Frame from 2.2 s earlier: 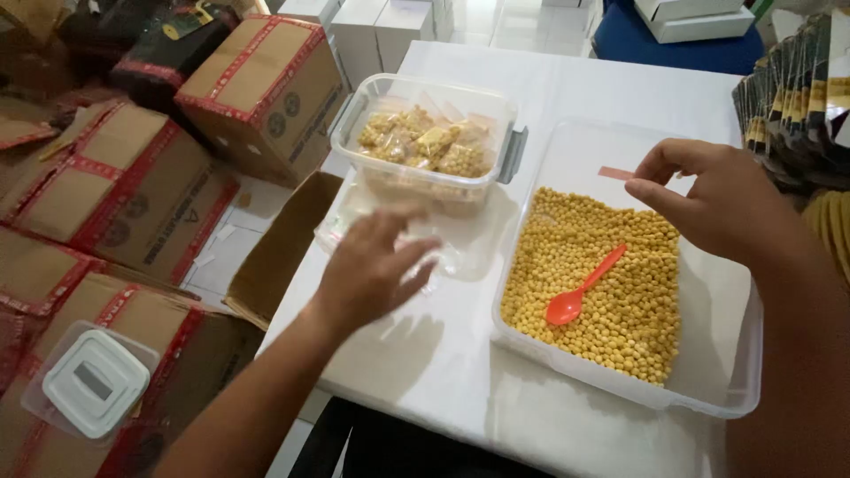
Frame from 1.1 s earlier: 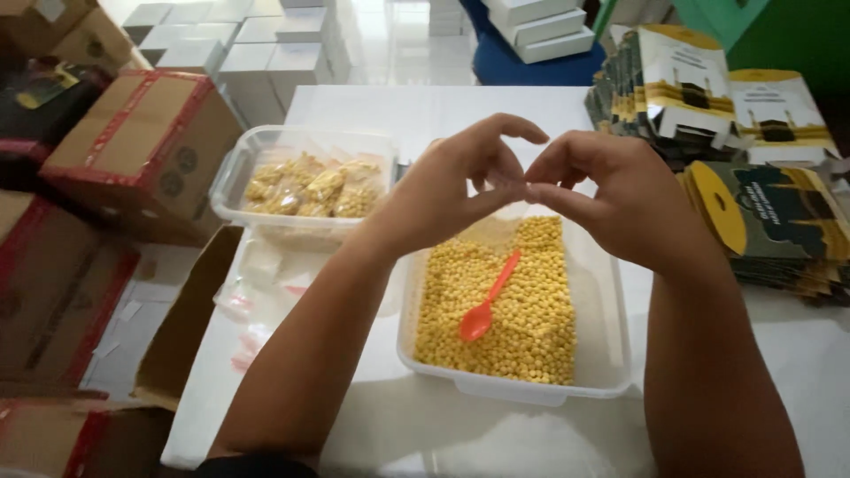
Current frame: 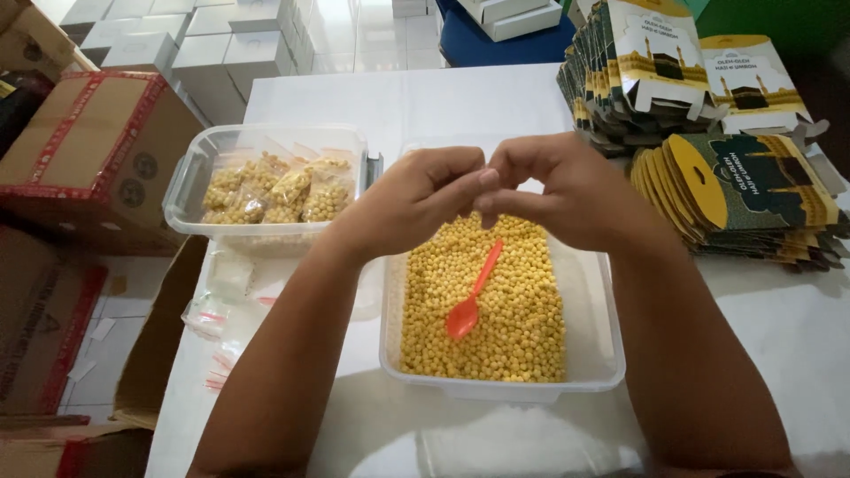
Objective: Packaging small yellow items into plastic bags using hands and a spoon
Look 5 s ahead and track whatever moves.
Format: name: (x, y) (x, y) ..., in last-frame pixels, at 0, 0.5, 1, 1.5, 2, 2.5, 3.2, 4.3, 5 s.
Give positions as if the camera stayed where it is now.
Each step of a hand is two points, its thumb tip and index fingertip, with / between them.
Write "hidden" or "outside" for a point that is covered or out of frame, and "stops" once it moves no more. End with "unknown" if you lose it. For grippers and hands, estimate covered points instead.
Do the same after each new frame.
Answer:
orange plastic spoon: (473, 295) (473, 295) (473, 295) (473, 295) (473, 295) (476, 296) (491, 291) (574, 188) (567, 168)
small clear zip bag: (483, 194) (489, 182) (502, 165) (497, 172) (495, 169) (480, 159) (477, 169) (482, 185) (483, 195)
left hand: (495, 179)/(482, 210) (479, 188)/(460, 197) (498, 205)/(511, 146) (506, 195)/(523, 142) (507, 197)/(501, 156) (496, 183)/(480, 138) (496, 196)/(485, 144) (503, 212)/(496, 170) (509, 222)/(503, 180)
right hand: (474, 204)/(485, 211) (503, 188)/(508, 201) (506, 165)/(508, 194) (496, 164)/(520, 187) (487, 170)/(523, 196) (487, 282)/(485, 278) (507, 282)/(513, 286) (594, 184)/(617, 192) (584, 159)/(610, 172)

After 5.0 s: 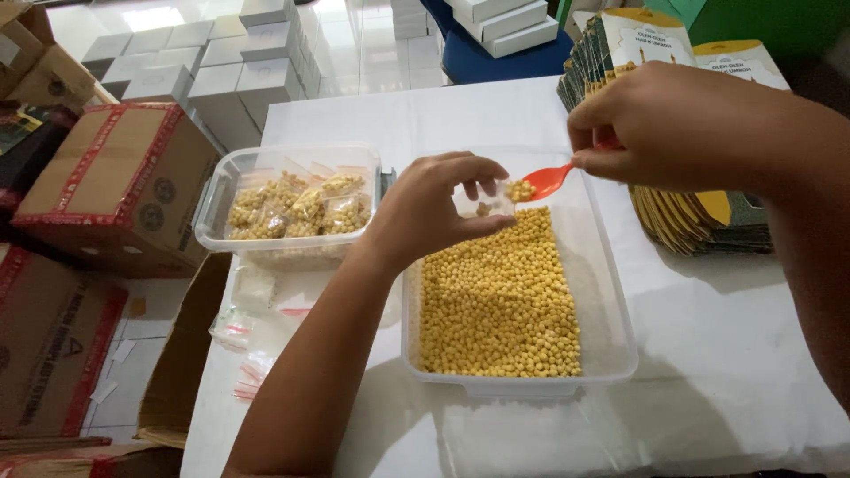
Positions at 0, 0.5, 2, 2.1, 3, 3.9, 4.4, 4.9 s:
orange plastic spoon: (564, 171) (570, 154) (558, 163) (551, 168) (504, 317) (574, 209) (564, 166) (559, 166)
small clear zip bag: (486, 199) (482, 182) (483, 194) (485, 195) (477, 165) (475, 186) stops
left hand: (512, 224)/(504, 184) (503, 193)/(485, 164) (510, 217)/(494, 178) (508, 217)/(494, 179) (488, 164)/(486, 132) (508, 207)/(497, 171) (505, 222)/(495, 179) (505, 215)/(495, 175)
right hand: (579, 162)/(604, 172) (588, 156)/(621, 156) (579, 150)/(608, 162) (577, 160)/(594, 170) (514, 303)/(525, 302) (582, 204)/(613, 209) (577, 163)/(601, 171) (572, 164)/(588, 168)

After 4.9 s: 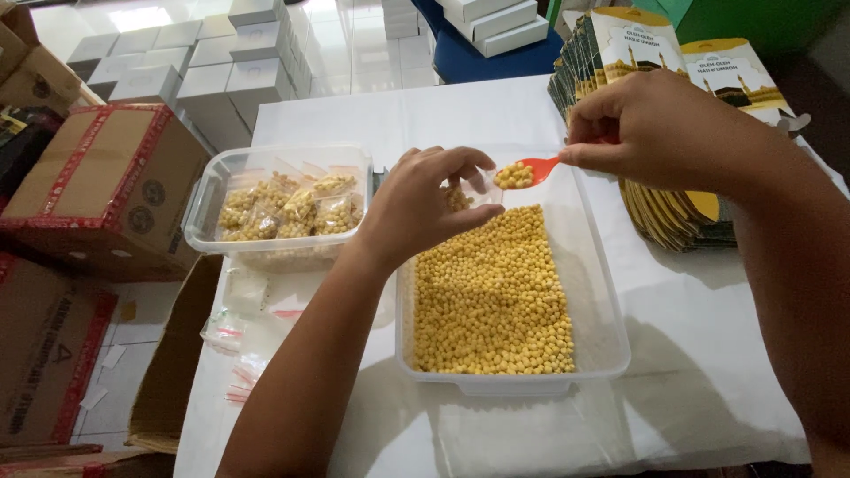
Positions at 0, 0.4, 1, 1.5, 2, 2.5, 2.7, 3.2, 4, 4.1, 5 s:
orange plastic spoon: (552, 163) (550, 166) (552, 159) (502, 285) stops
small clear zip bag: (470, 191) (470, 192) (473, 188) (477, 195) (483, 186) (490, 180) (495, 180) (494, 191) (485, 158) (456, 138) hidden
left hand: (499, 213)/(489, 173) (500, 212)/(487, 177) (498, 207)/(485, 172) (498, 184)/(482, 166) (489, 167)/(476, 142) (482, 158)/(480, 156) (486, 159)/(483, 162) (492, 171)/(491, 175) (488, 185)/(475, 139) (456, 166)/(442, 118) (279, 379)/(272, 360)
right hand: (565, 161)/(581, 165) (562, 163)/(588, 165) (563, 158)/(578, 160) (505, 276)/(513, 279) (479, 190)/(487, 181) (504, 154)/(502, 158) (506, 153)/(507, 161) (494, 170)/(496, 172) (512, 139)/(515, 151) (514, 137)/(513, 137) (519, 143)/(520, 142)

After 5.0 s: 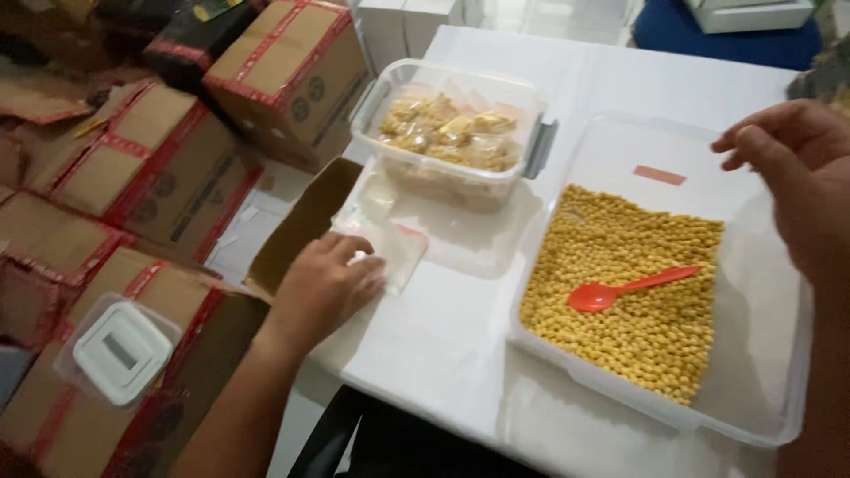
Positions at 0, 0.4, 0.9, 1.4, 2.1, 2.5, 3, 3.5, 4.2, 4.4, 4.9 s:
small clear zip bag: (376, 272) (358, 273) (651, 160) (696, 178) (731, 177) (725, 172) (719, 161) (731, 177) (738, 179) (733, 180) (710, 139)
left hand: (381, 281)/(382, 263) (371, 264)/(372, 256) (623, 164)/(662, 101) (694, 166)/(737, 111) (761, 173)/(704, 196) (726, 166)/(697, 182) (698, 175)/(679, 168) (724, 171)/(707, 172) (750, 193)/(778, 161) (742, 194)/(772, 160) (718, 173)/(733, 119)
right hand: (741, 134)/(742, 134) (739, 131)/(735, 136) (703, 179)/(700, 163) (726, 179)/(702, 179) (704, 195)/(710, 205) (730, 169)/(717, 184) (725, 182)/(733, 195) (734, 166)/(739, 183) (737, 156)/(780, 206) (742, 157)/(764, 209) (746, 183)/(757, 204)

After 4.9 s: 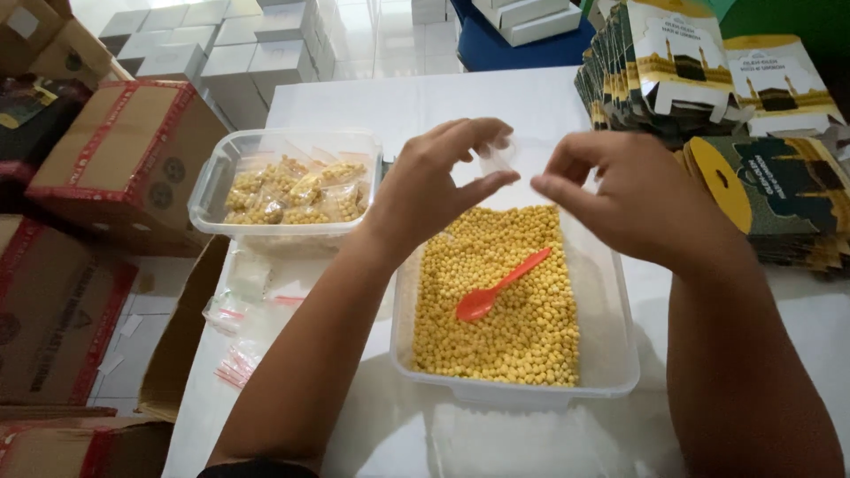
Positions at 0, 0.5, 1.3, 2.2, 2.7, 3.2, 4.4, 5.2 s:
orange plastic spoon: (499, 285) (498, 295) (486, 302) (576, 191) (558, 192) (504, 298) (574, 191) (557, 188)
small clear zip bag: (497, 157) (498, 157) (491, 163) (484, 213) (486, 214) (473, 156) (483, 202) (488, 200)
left hand: (514, 181)/(506, 138) (510, 171)/(513, 134) (508, 178)/(509, 145) (505, 232)/(501, 209) (503, 232)/(498, 211) (477, 135)/(500, 119) (500, 221)/(503, 196) (504, 222)/(500, 192)
right hand: (534, 185)/(551, 197) (513, 284)/(512, 282) (497, 289)/(496, 296) (593, 190)/(612, 199) (572, 180)/(603, 193) (517, 284)/(523, 297) (584, 189)/(600, 200) (568, 184)/(591, 196)

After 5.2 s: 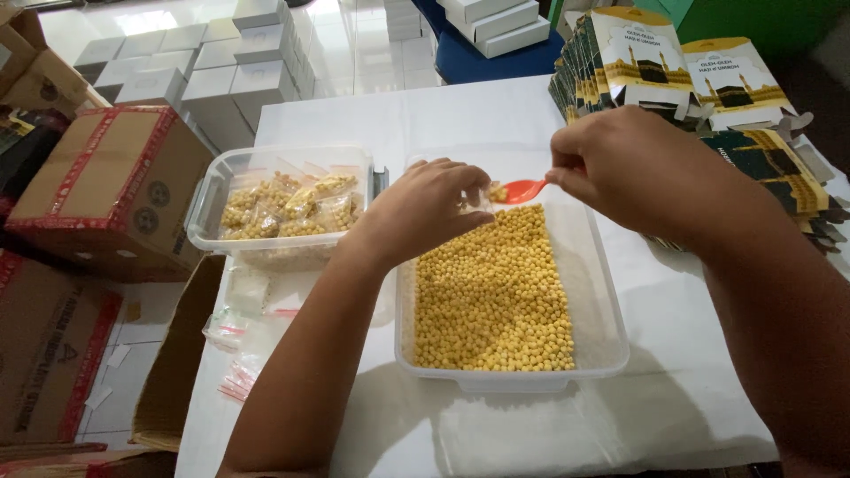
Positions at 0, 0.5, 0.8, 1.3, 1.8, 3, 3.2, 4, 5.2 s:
orange plastic spoon: (541, 185) (546, 198) (488, 315) (503, 280) (571, 174) (541, 182) (561, 173) (489, 309) (489, 309)
small clear zip bag: (477, 200) (459, 175) (455, 176) (471, 181) (478, 197) (475, 198) (473, 194) (486, 180) (478, 168)
left hand: (493, 220)/(488, 192) (469, 171)/(478, 155) (460, 167)/(480, 151) (486, 186)/(494, 169) (492, 212)/(495, 193) (492, 215)/(493, 189) (492, 207)/(485, 192) (489, 161)/(484, 148) (495, 196)/(484, 146)
right hand: (551, 180)/(572, 190) (567, 199)/(576, 207) (502, 299)/(509, 306) (517, 273)/(521, 275) (584, 176)/(604, 181) (554, 183)/(574, 187) (579, 178)/(586, 178) (499, 153)/(512, 159) (502, 154)/(511, 160)

